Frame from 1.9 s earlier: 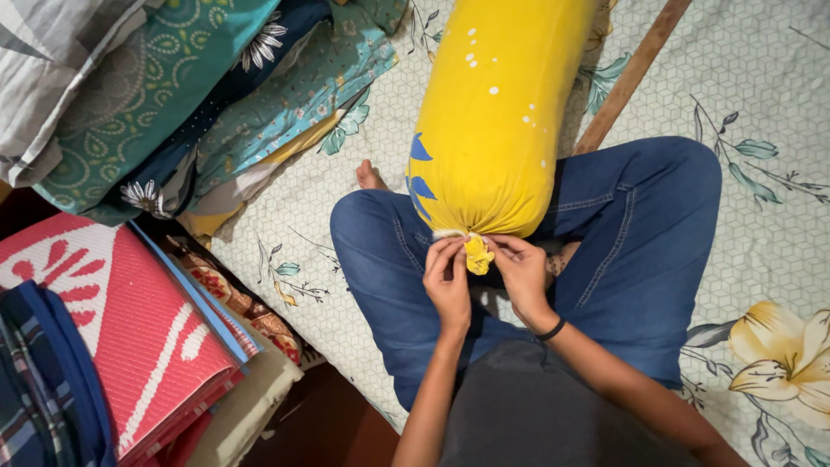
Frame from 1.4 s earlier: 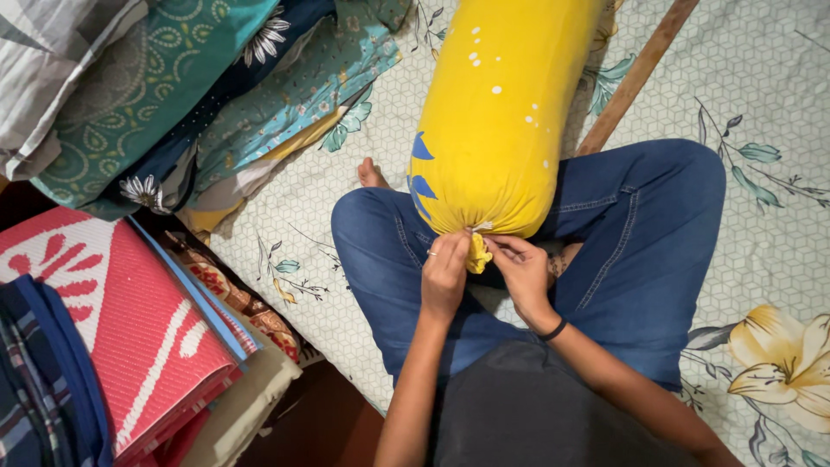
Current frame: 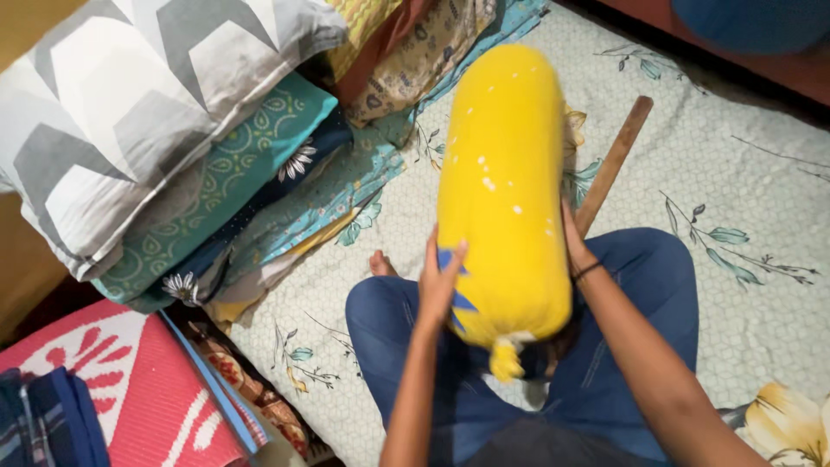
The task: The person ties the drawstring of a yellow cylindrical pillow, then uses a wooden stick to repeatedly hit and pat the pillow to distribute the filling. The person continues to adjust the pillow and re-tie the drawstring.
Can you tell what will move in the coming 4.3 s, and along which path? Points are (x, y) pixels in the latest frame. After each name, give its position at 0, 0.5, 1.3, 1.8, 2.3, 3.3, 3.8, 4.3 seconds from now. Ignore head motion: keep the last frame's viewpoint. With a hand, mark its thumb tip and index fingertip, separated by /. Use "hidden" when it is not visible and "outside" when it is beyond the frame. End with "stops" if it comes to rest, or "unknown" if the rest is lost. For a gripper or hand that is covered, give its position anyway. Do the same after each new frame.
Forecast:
yellow cylindrical pillow: (504, 197) (479, 229) (498, 242) (506, 211) (506, 223) stops
left hand: (459, 253)/(439, 236) (433, 251)/(415, 232) (398, 180)/(384, 156) (494, 186)/(504, 155) (434, 203)/(439, 190) (450, 237)/(436, 221) (511, 288)/(480, 246) (493, 282)/(466, 241)
right hand: (559, 201)/(531, 201) (542, 213)/(527, 198) (582, 246)/(571, 221) (536, 291)/(531, 247) (548, 293)/(540, 247) (555, 273)/(546, 227) (487, 196)/(502, 160) (473, 139)/(478, 110)

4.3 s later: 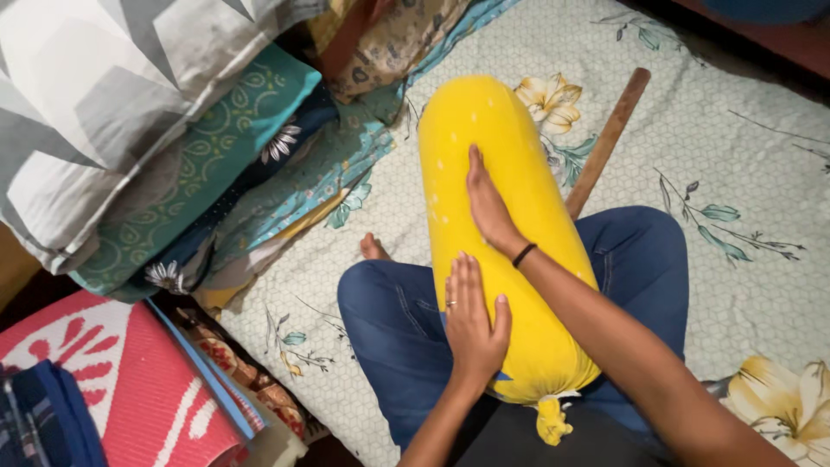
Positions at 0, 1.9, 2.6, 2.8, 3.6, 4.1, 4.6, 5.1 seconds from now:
yellow cylindrical pillow: (504, 244) (501, 259) (502, 254) (501, 226) (490, 237) (494, 227) (473, 221) (496, 217)
left hand: (499, 300)/(469, 261) (467, 221)/(444, 197) (432, 240)/(426, 221) (424, 239)/(436, 220) (459, 265)/(446, 236) (501, 279)/(469, 245) (489, 274)/(456, 244) (466, 257)/(438, 235)
right hand: (469, 159)/(471, 129) outside (547, 172)/(524, 166) (540, 143)/(520, 136) (404, 120)/(411, 91) (396, 54)/(393, 18) (439, 32)/(431, 19) (549, 131)/(534, 133)

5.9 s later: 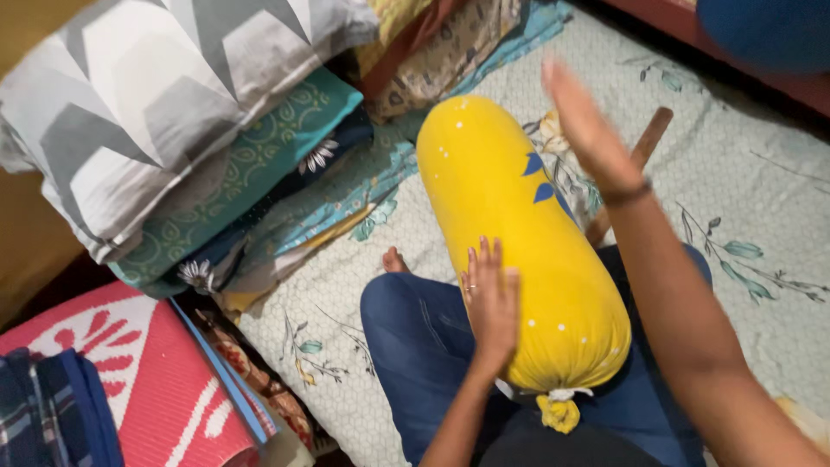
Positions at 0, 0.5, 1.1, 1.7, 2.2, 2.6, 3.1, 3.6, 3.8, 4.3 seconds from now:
yellow cylindrical pillow: (521, 246) (521, 253) (510, 236) (501, 246) (499, 245) (508, 249) (511, 253) (508, 246) (503, 231) (510, 244)
left hand: (507, 276)/(486, 248) (515, 293)/(498, 263) (482, 271)/(476, 244) (518, 290)/(493, 254) (518, 296)/(493, 259) (517, 301)/(494, 265) (516, 308)/(493, 270) (485, 278)/(462, 250) (435, 214)/(428, 210) (441, 230)/(451, 228)
right hand: (563, 94)/(559, 68) (501, 154)/(480, 128) (637, 293)/(626, 339) (472, 88)/(456, 83) (445, 72)/(428, 46) (446, 1)/outside (514, 32)/(478, 26) (489, 110)/(477, 103) (513, 142)/(522, 127) (507, 181)/(546, 148)

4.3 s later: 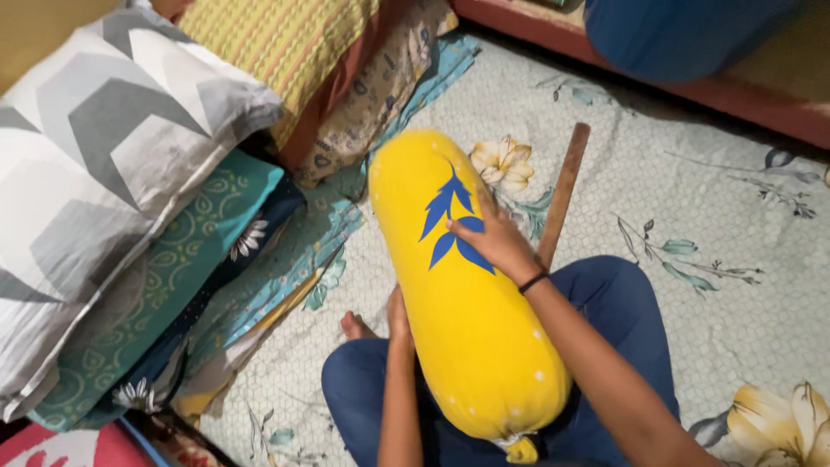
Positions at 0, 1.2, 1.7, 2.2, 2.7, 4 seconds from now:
yellow cylindrical pillow: (467, 285) (466, 276) (463, 269) (452, 274) (456, 276) (482, 306)
left hand: (398, 279)/(408, 272) (469, 304)/(449, 274) (457, 304)/(440, 276) (448, 305)/(429, 276) (450, 304)/(430, 275) (487, 322)/(467, 288)
right hand: (450, 230)/(483, 187) (460, 111)/(432, 82) (495, 294)/(477, 248) (482, 369)/(472, 327) (503, 283)/(497, 252) (407, 84)/(424, 22)

